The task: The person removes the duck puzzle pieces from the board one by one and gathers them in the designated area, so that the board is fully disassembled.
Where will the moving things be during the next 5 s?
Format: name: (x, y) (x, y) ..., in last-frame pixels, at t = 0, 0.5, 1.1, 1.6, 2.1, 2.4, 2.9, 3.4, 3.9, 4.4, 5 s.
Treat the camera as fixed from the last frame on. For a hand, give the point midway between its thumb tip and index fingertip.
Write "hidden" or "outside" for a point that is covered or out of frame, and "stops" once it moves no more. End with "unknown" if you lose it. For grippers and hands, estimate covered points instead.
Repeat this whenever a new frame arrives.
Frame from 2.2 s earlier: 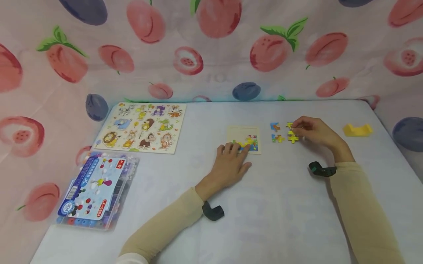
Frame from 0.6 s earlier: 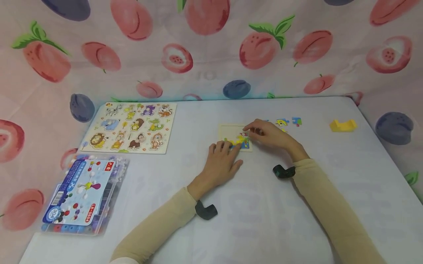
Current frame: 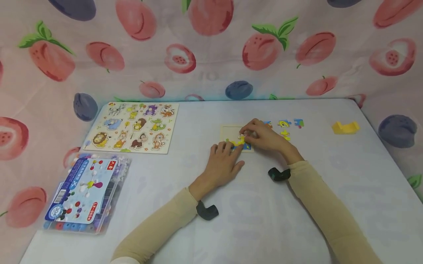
yellow and pink puzzle piece: (243, 137) (243, 137) (256, 132) (272, 128) (288, 132) (294, 133) (298, 134) (300, 134) stops
right hand: (243, 136) (244, 134) (257, 127) (274, 126) (288, 127) (294, 128) (298, 130) (299, 131) (264, 130) (232, 140) (230, 139)

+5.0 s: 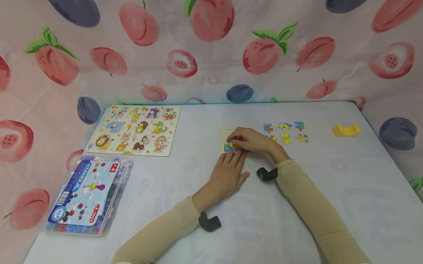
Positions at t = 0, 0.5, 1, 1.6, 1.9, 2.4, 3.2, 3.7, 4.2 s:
blue and green corner puzzle piece: (228, 147) (229, 147) (239, 141) (258, 146) (266, 148) (272, 150) stops
right hand: (231, 142) (230, 142) (240, 135) (259, 140) (266, 142) (271, 145) (253, 141) (238, 143) (237, 145)

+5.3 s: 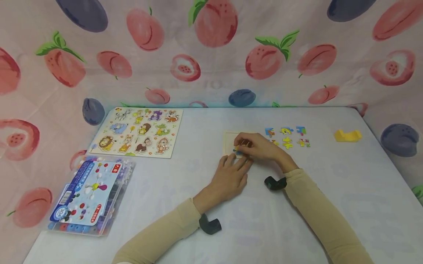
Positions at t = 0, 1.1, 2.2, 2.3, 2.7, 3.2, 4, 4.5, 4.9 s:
yellow and blue edge puzzle piece: (238, 151) (271, 145) (287, 153) stops
right hand: (237, 147) (268, 144) (287, 152) (287, 151) (284, 149) (262, 147) (249, 148) (249, 148) (251, 145)

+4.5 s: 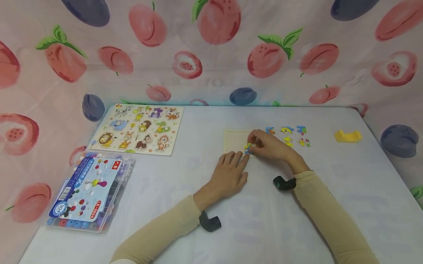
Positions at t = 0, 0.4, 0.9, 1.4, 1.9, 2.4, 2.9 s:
blue and yellow corner puzzle piece: (248, 148) (250, 146) (262, 144) (275, 141) (292, 147) (301, 151) (302, 151)
right hand: (250, 147) (251, 144) (262, 142) (276, 140) (291, 141) (298, 146) (302, 145)

